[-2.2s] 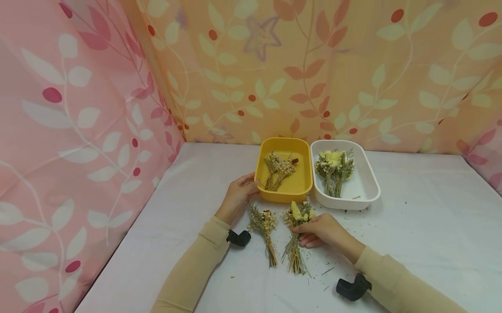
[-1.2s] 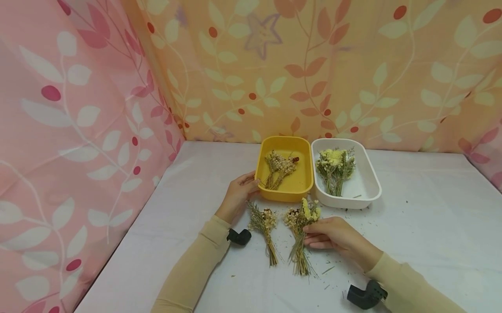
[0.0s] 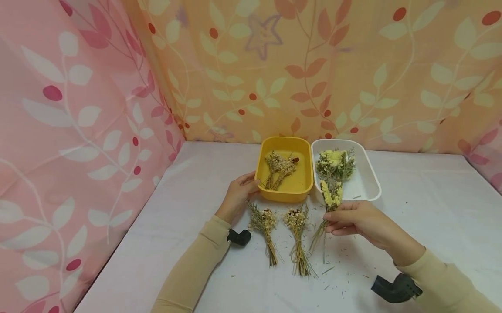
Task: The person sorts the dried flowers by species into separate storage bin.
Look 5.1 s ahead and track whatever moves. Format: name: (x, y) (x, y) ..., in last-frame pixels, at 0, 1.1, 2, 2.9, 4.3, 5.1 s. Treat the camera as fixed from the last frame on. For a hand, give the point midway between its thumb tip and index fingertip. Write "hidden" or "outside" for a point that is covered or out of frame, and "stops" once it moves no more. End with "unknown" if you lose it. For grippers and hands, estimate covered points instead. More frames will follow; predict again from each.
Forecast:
yellow dried flower bunch: (329, 207) (345, 167) (353, 156) (345, 165) stops
right hand: (325, 220) (343, 179) (348, 162) (339, 174) (334, 199) (316, 223)

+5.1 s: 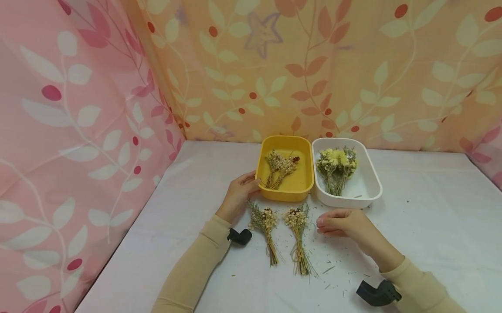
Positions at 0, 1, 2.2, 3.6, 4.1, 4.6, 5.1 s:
cream dried flower bunch: (299, 232) (299, 232) (298, 230) (299, 216) (299, 186) (292, 166) (285, 156)
right hand: (316, 223) (299, 244) (295, 250) (300, 238) (299, 207) (292, 180) (283, 167)

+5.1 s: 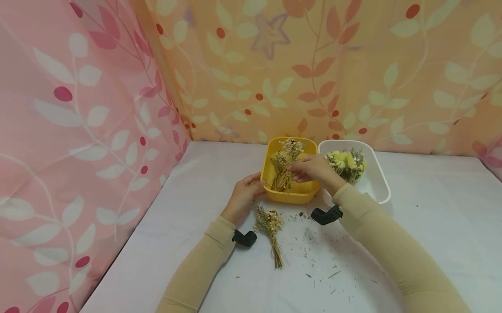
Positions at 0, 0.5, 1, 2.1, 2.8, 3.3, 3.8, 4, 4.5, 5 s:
cream dried flower bunch: (291, 158) (286, 163) (285, 166) stops
cream dried flower bunch with green sprigs: (271, 231) (271, 231) (271, 231) (271, 231) (271, 231) (271, 231) (272, 231) (272, 231) (273, 231) (283, 227)
right hand: (289, 169) (283, 171) (281, 177) (285, 184) (285, 217) (277, 233) (272, 241) (270, 243) (271, 246) (284, 243)

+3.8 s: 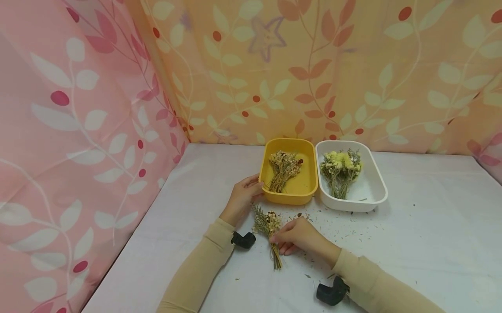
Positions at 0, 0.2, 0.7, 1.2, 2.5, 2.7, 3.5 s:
cream dried flower bunch with green sprigs: (271, 232) (270, 232) (271, 232) (281, 228) (290, 165) (288, 166) hidden
right hand: (270, 242) (269, 244) (270, 247) (282, 243) (290, 171) (289, 171) unknown

